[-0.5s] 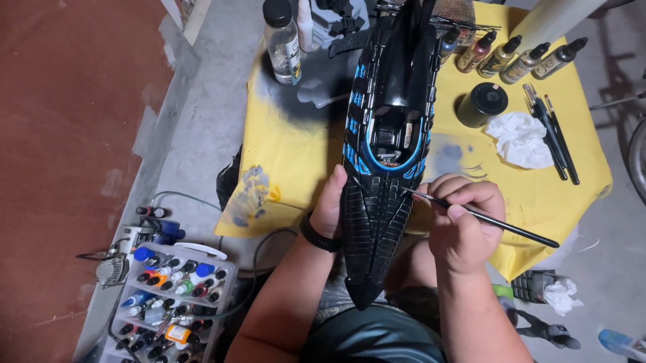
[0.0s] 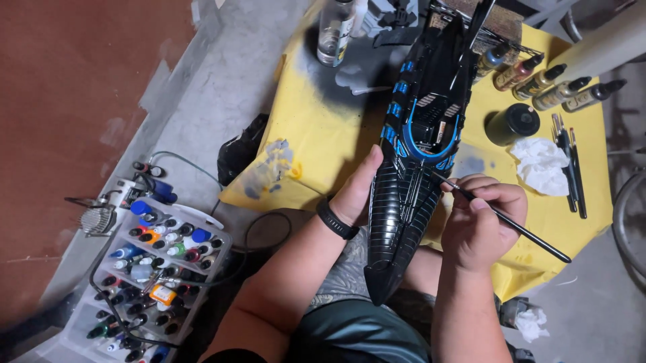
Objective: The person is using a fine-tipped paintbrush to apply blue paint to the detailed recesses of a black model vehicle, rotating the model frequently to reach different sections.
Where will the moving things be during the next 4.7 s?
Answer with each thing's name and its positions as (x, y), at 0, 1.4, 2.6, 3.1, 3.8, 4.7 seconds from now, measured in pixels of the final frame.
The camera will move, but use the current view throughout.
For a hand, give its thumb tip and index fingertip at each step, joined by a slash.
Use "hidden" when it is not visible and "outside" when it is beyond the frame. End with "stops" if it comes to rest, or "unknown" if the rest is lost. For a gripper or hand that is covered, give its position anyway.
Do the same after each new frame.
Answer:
black model vehicle with blue accents: (424, 146) (386, 136) (376, 139) (376, 156) (383, 160) (384, 160)
fine-tipped black paintbrush: (505, 218) (575, 237) (577, 240) (573, 237) (568, 234) (568, 234)
left hand: (382, 145)/(421, 146) (339, 127)/(401, 140) (330, 128)/(390, 139) (330, 144)/(360, 143) (338, 147)/(374, 159) (338, 149)/(373, 160)
right hand: (475, 200)/(482, 195) (547, 226)/(553, 222) (549, 226)/(551, 224) (547, 224)/(548, 223) (542, 225)/(546, 220) (540, 223)/(544, 221)

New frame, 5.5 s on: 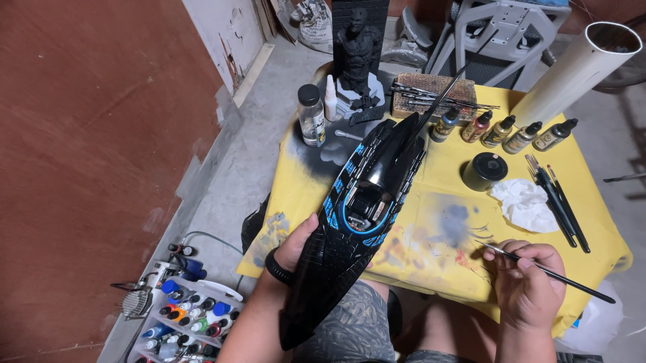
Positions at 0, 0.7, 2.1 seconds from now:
black model vehicle with blue accents: (359, 220) (346, 218) (330, 207)
left hand: (316, 214)/(351, 217) (306, 213)/(343, 208) (292, 208)/(352, 215)

